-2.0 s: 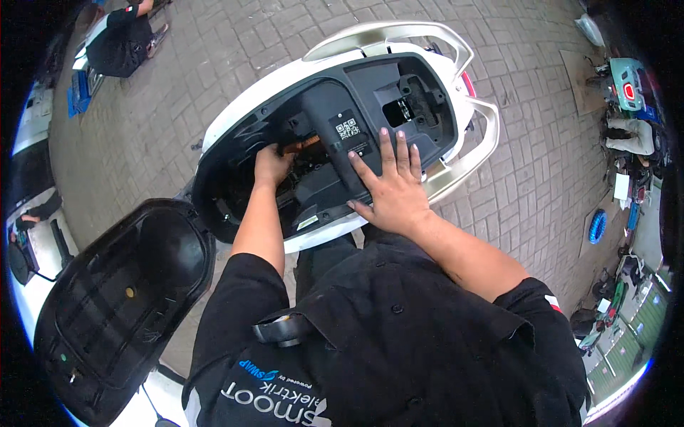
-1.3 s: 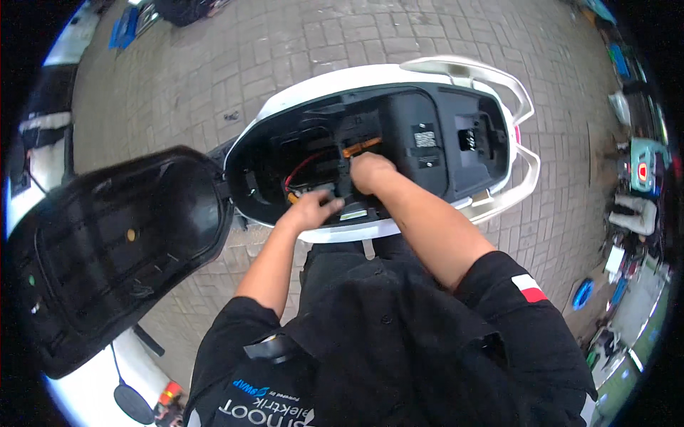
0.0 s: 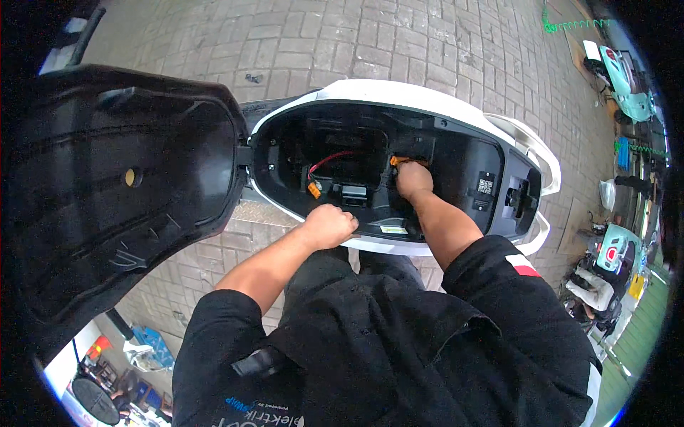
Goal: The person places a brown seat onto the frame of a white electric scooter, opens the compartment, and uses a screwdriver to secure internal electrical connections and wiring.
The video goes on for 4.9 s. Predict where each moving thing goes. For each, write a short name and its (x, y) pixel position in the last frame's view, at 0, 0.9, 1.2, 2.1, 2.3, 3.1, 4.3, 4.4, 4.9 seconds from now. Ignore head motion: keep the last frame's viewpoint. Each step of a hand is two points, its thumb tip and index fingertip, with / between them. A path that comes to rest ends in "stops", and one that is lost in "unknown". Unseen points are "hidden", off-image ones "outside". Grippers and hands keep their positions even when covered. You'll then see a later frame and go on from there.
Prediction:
left hand: (356, 237)/(344, 226) (353, 240)/(345, 228) (360, 242)/(346, 227) (313, 201)/(304, 186) (278, 172)/(269, 160) (210, 111)/(204, 83) (165, 109)/(164, 90) (170, 106)/(169, 86) (157, 114)/(168, 88)
right hand: (404, 174)/(403, 174) (409, 177)/(409, 179) (411, 177)/(410, 173) (507, 202)/(524, 189) (494, 201)/(510, 188) (490, 189)/(521, 177) (482, 191)/(515, 178) stops

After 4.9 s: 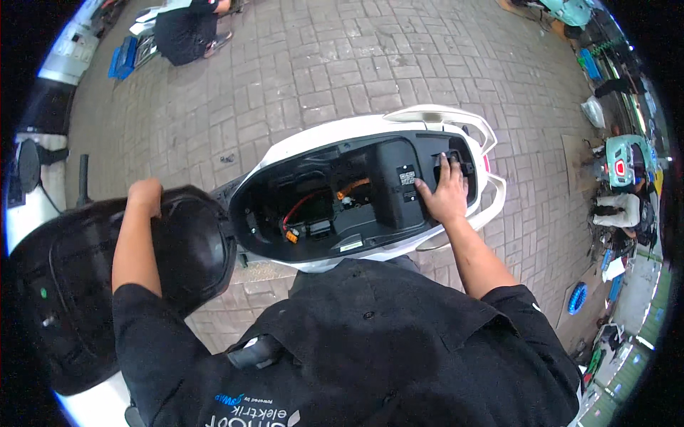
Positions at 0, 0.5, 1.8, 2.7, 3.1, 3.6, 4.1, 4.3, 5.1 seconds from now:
orange plug on red cable: (292, 236) (292, 236) (292, 236) (292, 236) (297, 237) (298, 219) (331, 196) stops
left hand: (154, 219)/(156, 199) (300, 156)/(295, 150) (267, 235)/(257, 221) (277, 245)/(270, 236) (299, 246)/(291, 231) (305, 227)/(299, 215) (333, 203)/(326, 194) (330, 205)/(323, 194) (327, 207)/(324, 193)
right hand: (416, 184)/(445, 154) (415, 197)/(441, 159) (393, 152)/(413, 123) (395, 148)/(415, 121) (356, 206)/(348, 191) (361, 198)/(355, 188) (358, 196)/(352, 189) stops

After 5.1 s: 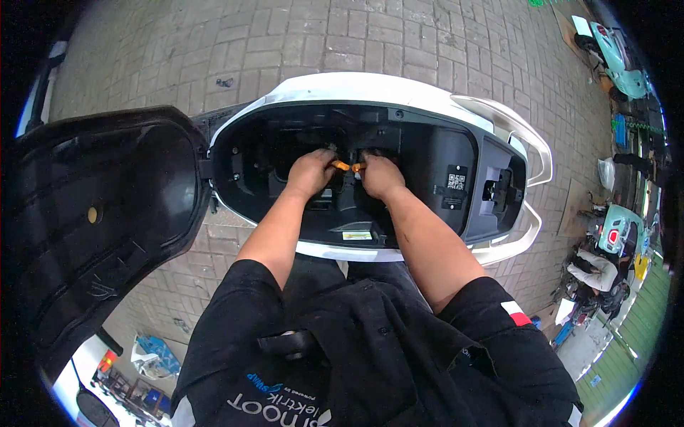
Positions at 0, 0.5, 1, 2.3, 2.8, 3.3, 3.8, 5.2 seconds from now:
orange plug on red cable: (341, 165) (348, 161) (350, 163) (351, 158) (356, 158) (357, 163) stops
orange connector on orange cable: (357, 168) (358, 165) (359, 164) (365, 160) (371, 161) (368, 163) (368, 163) (374, 161)
left hand: (332, 170)/(333, 153) (339, 166)/(340, 156) (335, 166)/(339, 158) (351, 161)/(344, 153) (355, 153)/(343, 154) (358, 155)/(348, 155) (353, 155)/(343, 161) (357, 173)/(349, 161)
right hand: (370, 167)/(365, 159) (369, 165)/(364, 159) (366, 165)/(363, 158) (364, 165)/(367, 158) (371, 169)/(377, 157) (374, 167)/(377, 166) (376, 165)/(374, 159) (426, 224)/(444, 185)

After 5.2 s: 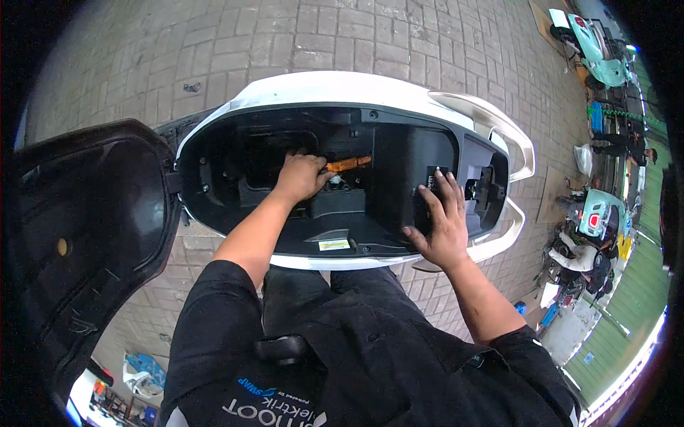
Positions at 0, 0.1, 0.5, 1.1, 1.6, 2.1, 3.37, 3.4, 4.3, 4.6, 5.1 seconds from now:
orange plug on red cable: (333, 167) (334, 166) (347, 163) (355, 164) (348, 164) (341, 164) stops
small white connector on black wire: hidden hidden hidden hidden hidden hidden (313, 185) (314, 186) (327, 174) stops
left hand: (331, 176)/(322, 164) (332, 174)/(322, 164) (332, 170)/(328, 163) (338, 174)/(337, 171) (356, 170)/(351, 167) (345, 185)/(344, 167) (305, 182)/(304, 174) (306, 182)/(306, 174) (324, 177)/(317, 171) stops
right hand: (406, 228)/(424, 187) (407, 227)/(423, 186) (405, 225)/(422, 187) (402, 227)/(419, 188) (408, 223)/(423, 187) (401, 228)/(409, 201) (345, 175)/(341, 174) (345, 176)/(341, 174) (350, 177)/(347, 167) (347, 175)/(345, 166) (347, 172)/(341, 167)

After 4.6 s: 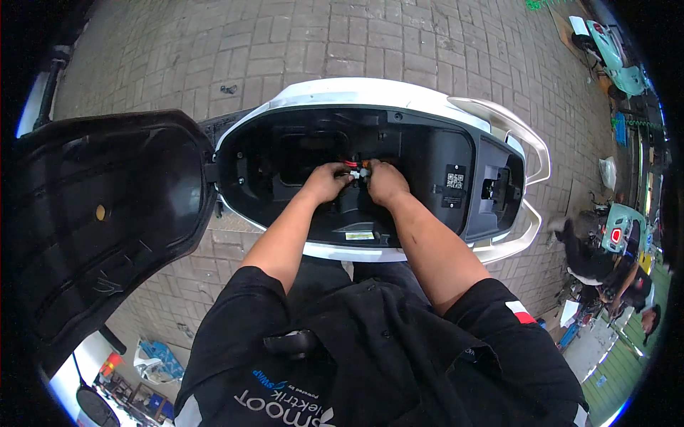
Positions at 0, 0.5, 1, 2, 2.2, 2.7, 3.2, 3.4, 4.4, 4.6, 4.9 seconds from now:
small white connector on black wire: (355, 174) (355, 176) (355, 177) (370, 178) (368, 177) (371, 176) hidden hidden hidden hidden hidden
left hand: (352, 178)/(347, 171) (351, 178)/(346, 173) (354, 179)/(347, 174) (343, 169)/(338, 166) (340, 180)/(335, 165) (358, 199)/(346, 161) (335, 182)/(325, 160) (275, 167)/(259, 160) (345, 169)/(332, 161) (347, 171)/(335, 165) (348, 166)/(339, 167)
right hand: (373, 175)/(372, 168) (373, 173)/(368, 169) (372, 176)/(367, 168) (379, 173)/(379, 173) (377, 172)/(380, 174) (379, 177)/(380, 180) (373, 166)/(367, 157) stops

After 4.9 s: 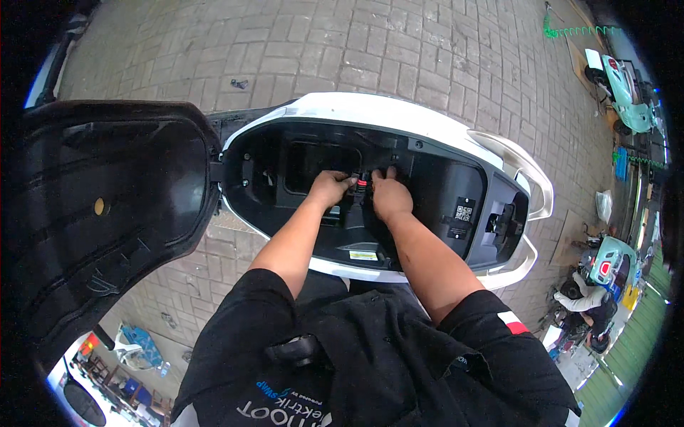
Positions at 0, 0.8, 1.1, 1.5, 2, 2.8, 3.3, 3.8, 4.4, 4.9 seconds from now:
left hand: (357, 180)/(347, 179) (357, 177)/(347, 182) (361, 177)/(354, 179) (357, 195)/(356, 188) (356, 189)/(355, 179) (346, 199)/(346, 175) (325, 199)/(322, 172) (256, 318)/(246, 302) (222, 301)/(221, 286) (237, 200)/(233, 191)
right hand: (380, 189)/(379, 177) (376, 180)/(372, 176) (378, 184)/(376, 178) (384, 189)/(383, 177) (417, 255)/(425, 227) (398, 267)/(432, 234) (404, 255)/(433, 221) (407, 252)/(424, 226) (305, 307)/(316, 292) (303, 329)/(316, 315)

